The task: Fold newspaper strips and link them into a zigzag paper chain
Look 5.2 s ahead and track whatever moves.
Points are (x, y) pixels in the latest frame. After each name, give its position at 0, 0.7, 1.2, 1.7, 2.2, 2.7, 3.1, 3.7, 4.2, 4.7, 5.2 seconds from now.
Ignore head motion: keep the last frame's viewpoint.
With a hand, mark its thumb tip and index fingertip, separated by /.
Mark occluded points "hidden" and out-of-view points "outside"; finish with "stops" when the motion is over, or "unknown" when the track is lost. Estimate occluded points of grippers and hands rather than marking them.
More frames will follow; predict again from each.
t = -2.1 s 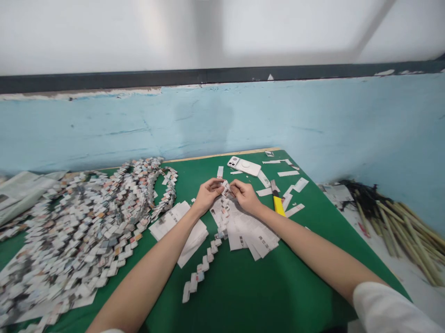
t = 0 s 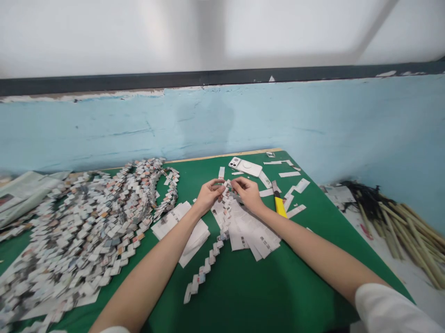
right hand: (232, 182)/(231, 186) (229, 190)/(227, 191) (229, 192)/(228, 193) (229, 183)/(232, 187) (227, 187)/(228, 186) (229, 187)/(230, 186) (230, 187)/(235, 190) (229, 187)/(230, 186) (232, 179)/(230, 183) stops

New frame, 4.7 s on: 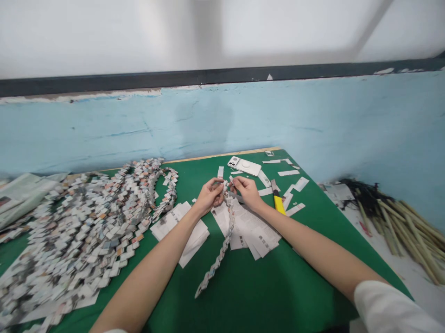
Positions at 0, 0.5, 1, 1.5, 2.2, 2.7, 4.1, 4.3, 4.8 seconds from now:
zigzag folded-paper chain: (227, 240) (228, 240) (228, 241) (230, 241) (230, 242) (231, 242) (233, 240) (234, 241) (236, 244)
right hand: (233, 179)/(231, 187) (233, 179)/(231, 187) (232, 181)/(230, 186) (231, 184)/(230, 187) (230, 183)/(231, 185) (230, 184)/(233, 187) (226, 185)/(230, 186) stops

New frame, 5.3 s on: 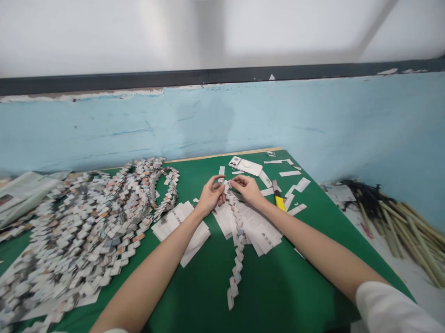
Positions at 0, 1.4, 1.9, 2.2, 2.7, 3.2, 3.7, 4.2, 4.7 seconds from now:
zigzag folded-paper chain: (241, 240) (241, 245) (241, 246) (239, 247) (239, 245) (239, 246) (233, 245) (231, 244) (225, 234)
left hand: (227, 184)/(225, 178) (230, 187)/(229, 185) (230, 189)/(230, 185) (230, 189)/(231, 186) (227, 185)/(227, 183) (229, 187)/(228, 183) (226, 186)/(219, 188) stops
right hand: (230, 182)/(232, 185) (231, 187)/(235, 189) (231, 188)/(236, 191) (231, 188)/(236, 191) (229, 185)/(234, 188) (229, 186)/(234, 192) (229, 184)/(231, 185) (227, 190)/(227, 182) (226, 192)/(228, 185)

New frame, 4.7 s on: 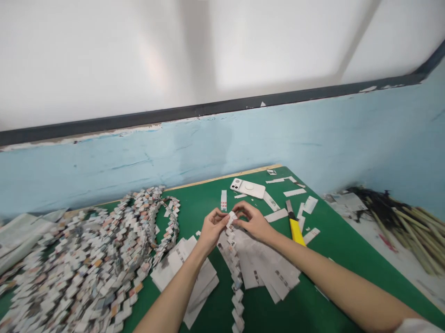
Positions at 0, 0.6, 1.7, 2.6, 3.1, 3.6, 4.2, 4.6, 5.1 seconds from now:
left hand: (230, 216)/(223, 218) (231, 219)/(225, 222) (232, 219)/(230, 221) (233, 224)/(235, 213) (232, 224)/(236, 215) (232, 222)/(227, 210) (233, 220)/(226, 210) (231, 217)/(227, 211) (220, 209)/(218, 205)
right hand: (232, 221)/(234, 212) (234, 224)/(236, 214) (238, 218)/(236, 223) (239, 221)/(237, 226) (238, 221)/(239, 227) (239, 221)/(239, 225) (237, 220)/(233, 216) (237, 217)/(235, 214) (244, 208)/(252, 217)

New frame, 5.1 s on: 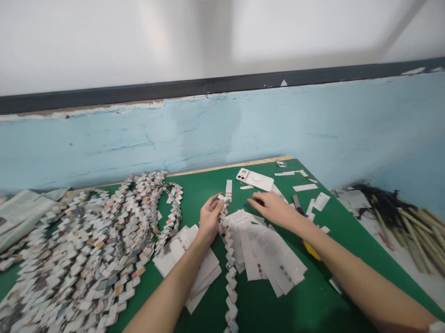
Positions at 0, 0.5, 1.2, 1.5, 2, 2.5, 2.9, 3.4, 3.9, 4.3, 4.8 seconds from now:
rectangular newspaper strip: (286, 258) (287, 260) (269, 237) (265, 210) (235, 197) (240, 205) (244, 208) (242, 209) (240, 209) (240, 208) (240, 202)
left hand: (225, 200)/(221, 195) (222, 198)/(219, 200) (223, 198)/(219, 199) (222, 198)/(219, 198) (229, 204)/(230, 200) (230, 204)/(229, 201) (229, 211)/(229, 212) (225, 209)/(232, 210) (236, 208)/(236, 203) (238, 209)/(236, 204) (235, 206)/(234, 204)
right hand: (250, 201)/(257, 210) (274, 247)/(268, 230) (258, 215)/(262, 216) (257, 198)/(261, 201) (249, 193)/(251, 195) (249, 199)/(246, 197) (259, 194)/(250, 197) (248, 197)/(247, 190) (245, 202)/(247, 207) (246, 201)/(250, 212) (249, 197)/(254, 209)

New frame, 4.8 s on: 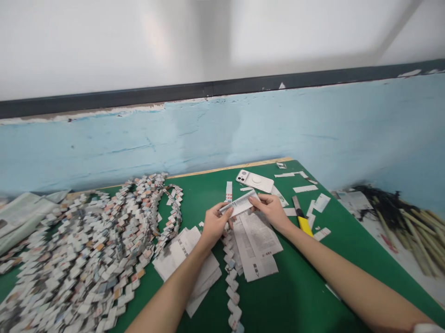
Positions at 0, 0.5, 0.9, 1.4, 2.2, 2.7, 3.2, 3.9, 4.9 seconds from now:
left hand: (235, 208)/(234, 206) (235, 209)/(232, 206) (227, 209)/(228, 212) (239, 212)/(238, 208) (240, 213)/(238, 208) (240, 213)/(242, 219) (239, 211)/(240, 222) (238, 212)/(240, 224) (239, 212)/(238, 212)
right hand: (249, 198)/(254, 210) (252, 198)/(249, 197) (255, 196)/(253, 198) (250, 198)/(246, 198) (245, 204)/(246, 210) (243, 205)/(241, 211) (251, 197)/(247, 203) (253, 194)/(251, 202) (255, 197)/(252, 200)

